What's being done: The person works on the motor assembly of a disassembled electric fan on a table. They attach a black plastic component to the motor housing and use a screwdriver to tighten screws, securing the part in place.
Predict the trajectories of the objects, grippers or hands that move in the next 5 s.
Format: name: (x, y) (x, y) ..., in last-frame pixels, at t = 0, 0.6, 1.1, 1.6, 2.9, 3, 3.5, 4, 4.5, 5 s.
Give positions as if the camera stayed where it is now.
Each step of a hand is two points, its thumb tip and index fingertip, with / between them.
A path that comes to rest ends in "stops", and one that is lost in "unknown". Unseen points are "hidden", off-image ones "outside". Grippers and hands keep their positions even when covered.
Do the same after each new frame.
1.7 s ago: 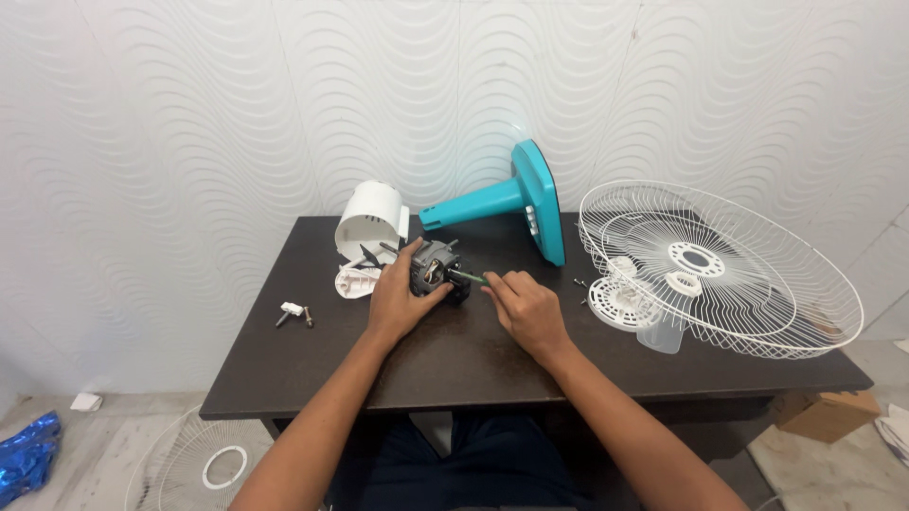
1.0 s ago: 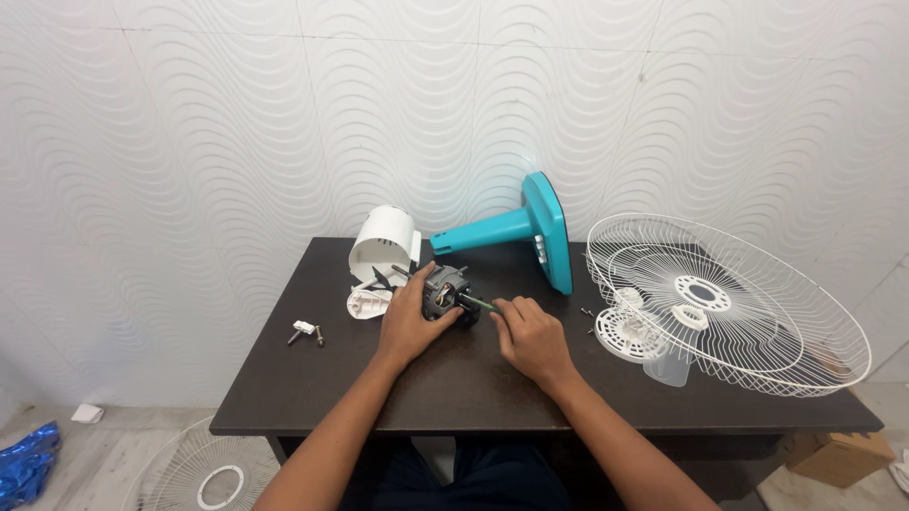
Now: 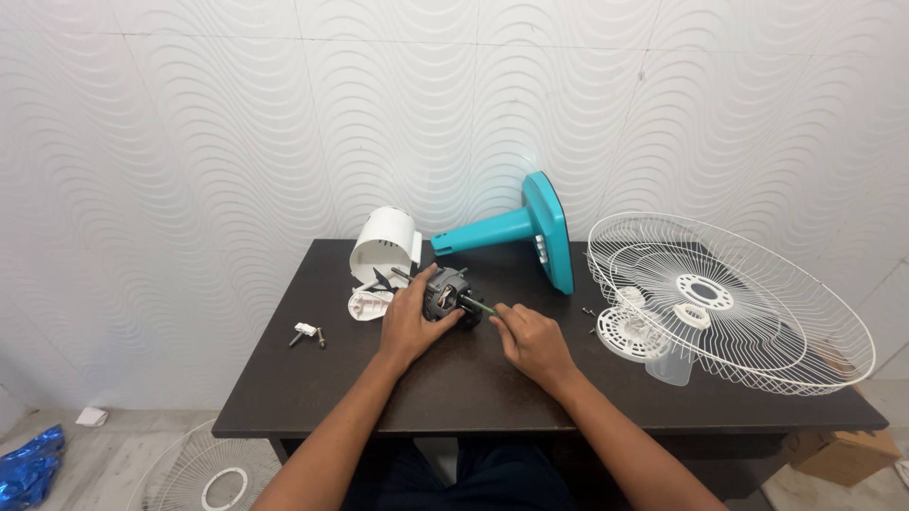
green-handled screwdriver: (486, 308) (488, 309) (487, 305) (484, 309) (517, 321) (512, 327) (506, 336) stops
left hand: (462, 314)/(432, 264) (461, 314)/(433, 264) (461, 313)/(432, 263) (460, 316)/(433, 264) (439, 304)/(425, 259) (431, 310)/(422, 269) (452, 314)/(422, 263) (434, 301)/(418, 284) (432, 295)/(415, 278) (426, 301)/(419, 277)
right hand: (493, 321)/(496, 309) (493, 322)/(496, 309) (498, 321)/(490, 301) (500, 324)/(487, 305) (509, 323)/(511, 313) (505, 333)/(506, 319) (484, 342)/(503, 331) (512, 314)/(517, 312) (556, 302)/(557, 295) (522, 324)/(535, 303)

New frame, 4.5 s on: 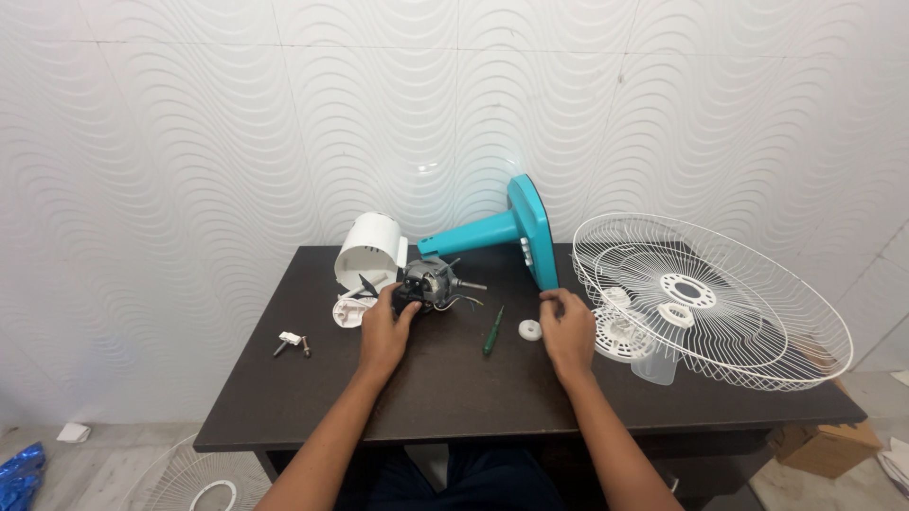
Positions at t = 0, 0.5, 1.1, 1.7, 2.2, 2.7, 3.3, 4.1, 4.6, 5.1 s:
gray and black fan motor assembly: (426, 284) (435, 285) (444, 292) stops
small white plastic gear: (530, 329) (526, 314) (496, 314) (494, 313) (491, 318) stops
left hand: (419, 299)/(402, 282) (413, 305)/(407, 280) (423, 307)/(422, 285) (423, 313)/(421, 282) (321, 295)/(329, 283) (353, 256)/(366, 251) (402, 285)/(411, 286) (378, 293)/(387, 295) (242, 336)/(263, 327) (427, 282)/(416, 261)
right hand: (543, 304)/(545, 297) (510, 326)/(523, 304) (490, 330)/(491, 299) (491, 329)/(492, 297) (486, 333)/(488, 302) stops

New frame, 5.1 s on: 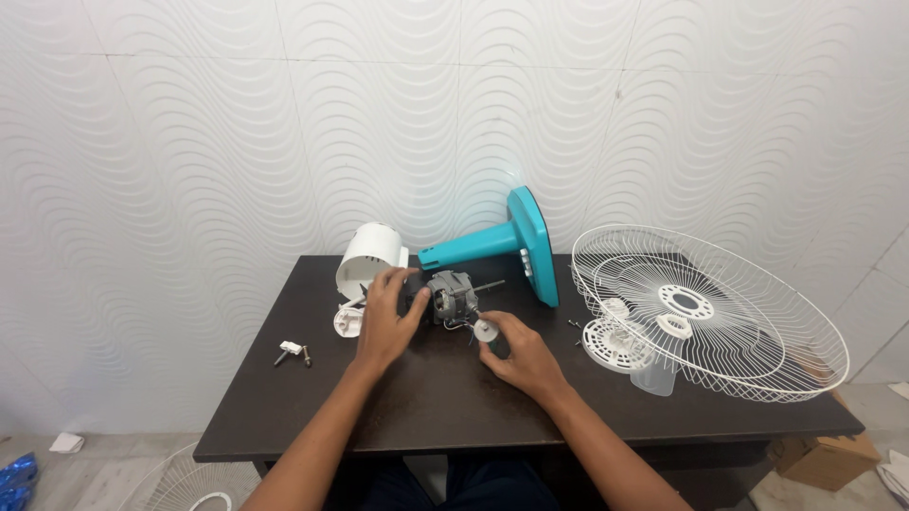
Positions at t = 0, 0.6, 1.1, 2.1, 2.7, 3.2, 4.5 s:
small white plastic gear: (484, 329) (482, 320) (442, 285) (463, 300) (498, 286) (459, 317) (436, 315)
left hand: (426, 292)/(415, 270) (432, 318)/(423, 287) (426, 320)/(424, 287) (420, 313)/(422, 283) (420, 316)/(421, 285) (419, 315)/(421, 285) (422, 325)/(422, 291)
right hand: (482, 345)/(483, 314) (480, 333)/(478, 301) (438, 297)/(444, 268) (464, 311)/(468, 283) (504, 284)/(485, 270) (465, 316)/(442, 301) (433, 328)/(440, 298)

